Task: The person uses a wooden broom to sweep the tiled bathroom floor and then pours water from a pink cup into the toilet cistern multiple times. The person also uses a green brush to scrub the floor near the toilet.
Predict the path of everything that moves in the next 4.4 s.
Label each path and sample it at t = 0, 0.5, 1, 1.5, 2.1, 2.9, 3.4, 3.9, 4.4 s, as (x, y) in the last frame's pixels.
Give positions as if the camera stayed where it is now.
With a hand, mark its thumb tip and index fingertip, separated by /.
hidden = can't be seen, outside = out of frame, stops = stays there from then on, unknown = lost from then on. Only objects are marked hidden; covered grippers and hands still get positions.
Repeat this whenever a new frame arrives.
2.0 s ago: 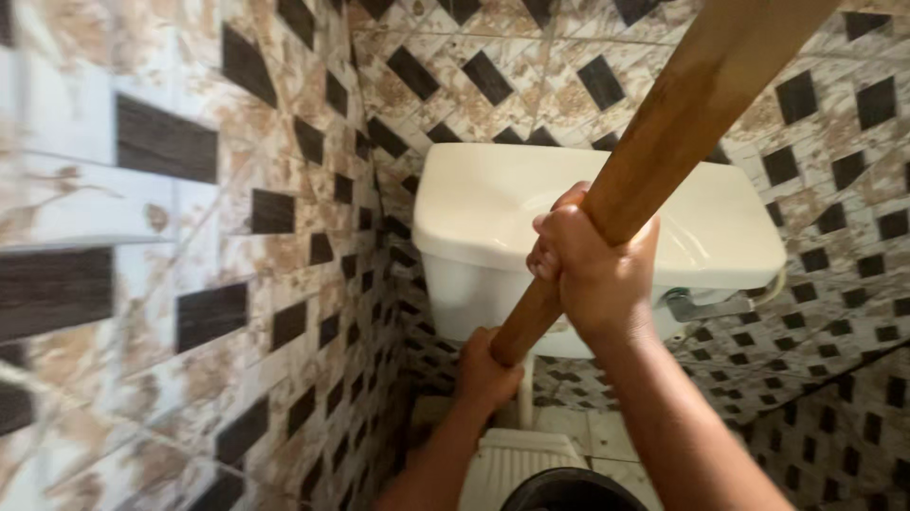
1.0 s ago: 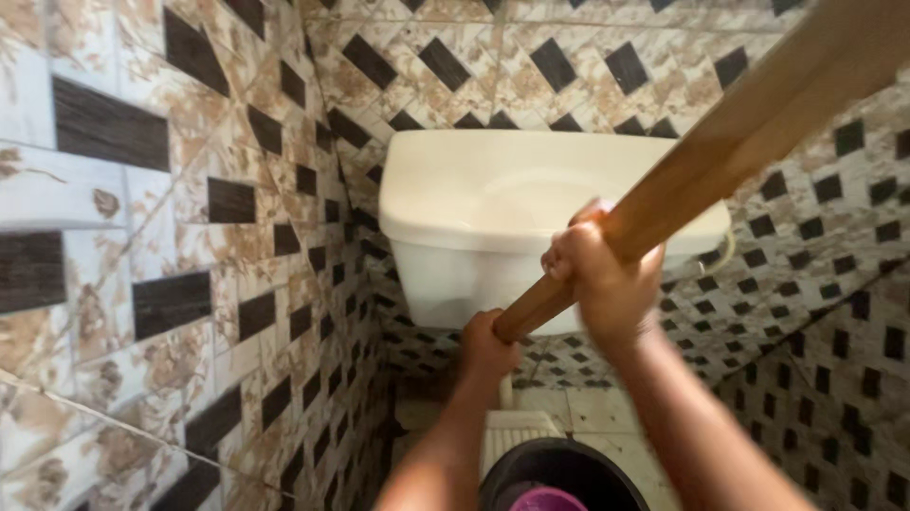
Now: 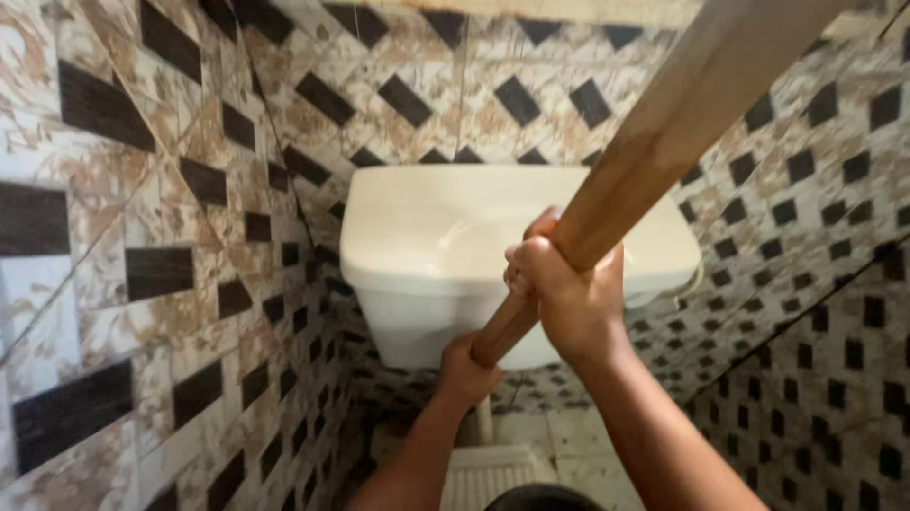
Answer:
wooden-handled broom: (505, 326) (509, 339) (501, 350) (512, 385) (429, 482) (311, 392) (283, 413) (304, 397) (304, 397)
left hand: (495, 368)/(496, 347) (495, 390)/(493, 364) (493, 365)/(492, 344) (497, 391)/(494, 366) (438, 447)/(429, 422) (373, 435)/(344, 426) (358, 424)/(286, 425) outside/(422, 496) outside
right hand: (530, 250)/(531, 255) (524, 227)/(529, 236) (518, 249)/(520, 260) (540, 285)/(546, 289) (403, 326)/(432, 339) (508, 408)/(510, 388) (499, 414)/(498, 404) outside outside

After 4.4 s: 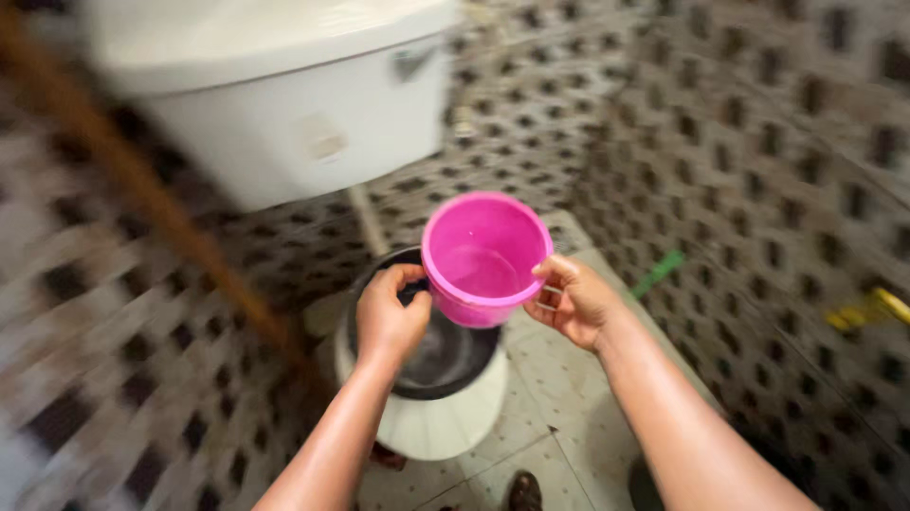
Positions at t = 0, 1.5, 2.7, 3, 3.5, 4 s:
pink plastic cup: (485, 260) (708, 479) (745, 291) (492, 231) (325, 216) (349, 167)
left hand: (423, 291)/(419, 272) (654, 424)/(653, 417) (496, 261)/(490, 255) (326, 219)/(329, 218) (260, 229)/(265, 225) (264, 238)/(270, 233)
right hand: (539, 268)/(538, 268) (690, 484)/(698, 479) (772, 312)/(785, 308) (549, 209)/(566, 210) (318, 153)/(336, 170) (374, 123)/(378, 129)

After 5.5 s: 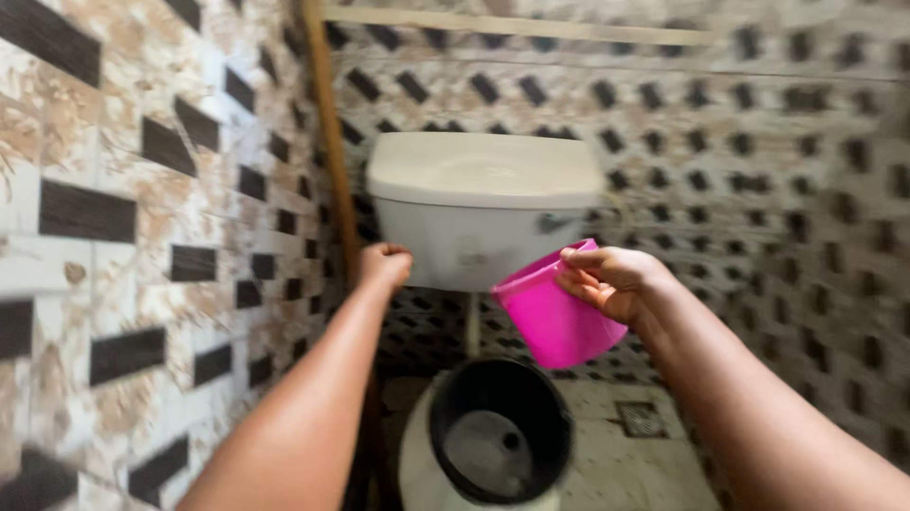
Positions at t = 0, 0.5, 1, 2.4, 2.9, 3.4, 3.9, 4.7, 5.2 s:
pink plastic cup: (560, 307) (459, 267) (458, 280) (531, 282) outside outside outside outside (587, 331)
left hand: (408, 258)/(408, 255) (378, 282)/(367, 281) (379, 280)/(364, 272) (469, 259)/(458, 233) (710, 442)/(721, 420) outside outside (715, 431)/(716, 425) (433, 241)/(435, 240)
right hand: (568, 253)/(566, 255) (427, 231)/(446, 228) (440, 236)/(448, 239) (572, 266)/(582, 277) outside outside outside outside (653, 297)/(661, 309)

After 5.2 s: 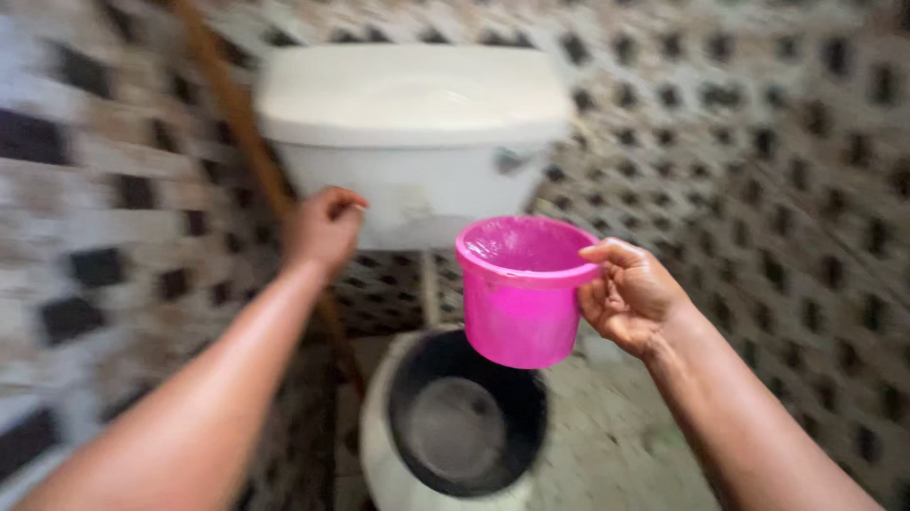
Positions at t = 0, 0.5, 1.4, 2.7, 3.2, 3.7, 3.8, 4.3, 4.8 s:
pink plastic cup: (525, 290) (435, 290) (479, 223) (504, 224) (494, 216) (489, 212) (478, 209) (696, 360) outside
left hand: (358, 208)/(360, 206) (324, 241)/(329, 239) (361, 207)/(364, 210) (342, 233)/(346, 232) (330, 222)/(336, 220) (334, 216)/(340, 214) (338, 213)/(341, 212) (396, 260)/(397, 254) (654, 401)/(650, 385)
right hand: (588, 249)/(595, 261) (445, 231)/(444, 238) (519, 184)/(526, 191) (454, 209)/(470, 209) (446, 202)/(461, 200) (456, 182)/(465, 184) (469, 176)/(477, 178) (709, 322)/(717, 331) outside

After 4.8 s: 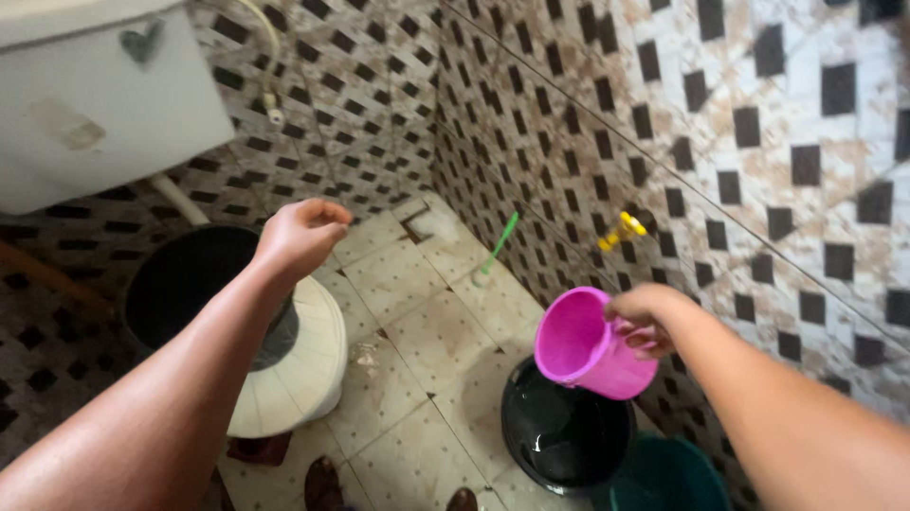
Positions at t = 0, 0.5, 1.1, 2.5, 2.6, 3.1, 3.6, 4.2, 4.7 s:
wooden-handled broom: (36, 270) (36, 270) (36, 270) outside outside outside outside outside (42, 394)
pink plastic cup: (594, 345) (553, 441) stops
left hand: (344, 229)/(345, 219) (266, 237)/(268, 228) outside outside outside outside (28, 388)/outside (83, 361)/(52, 347) (208, 387)/(175, 377)
right hand: (604, 317)/(615, 324) (444, 200)/(446, 204) outside outside outside outside outside unknown

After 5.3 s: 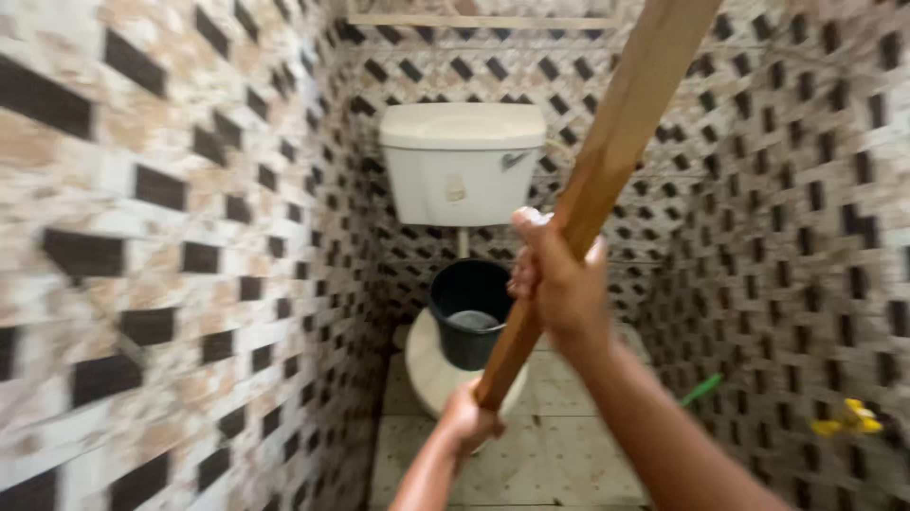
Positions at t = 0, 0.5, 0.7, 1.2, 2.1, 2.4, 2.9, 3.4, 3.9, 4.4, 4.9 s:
wooden-handled broom: (509, 355) (504, 371) (499, 373) (555, 401) (591, 404) (596, 393) (565, 387) (597, 416) (590, 400) (611, 407) (627, 427)
left hand: (499, 410)/(503, 389) (497, 429)/(507, 389) (495, 424)/(503, 392) (560, 430)/(560, 408) (549, 449)/(562, 432) (559, 438)/(569, 420) (539, 440)/(542, 421) (557, 485)/(577, 452) (571, 435)/(561, 420) (587, 425)/(573, 419) (598, 453)/(581, 455)
right hand: (523, 219)/(539, 246) (534, 256)/(534, 268) (525, 280)/(526, 288) (549, 331)/(558, 334) (683, 289)/(673, 309) (673, 290)/(672, 307) (620, 272)/(618, 287) (661, 290)/(665, 253) (618, 246)/(625, 255) (659, 250)/(671, 266) (692, 264)/(694, 280)

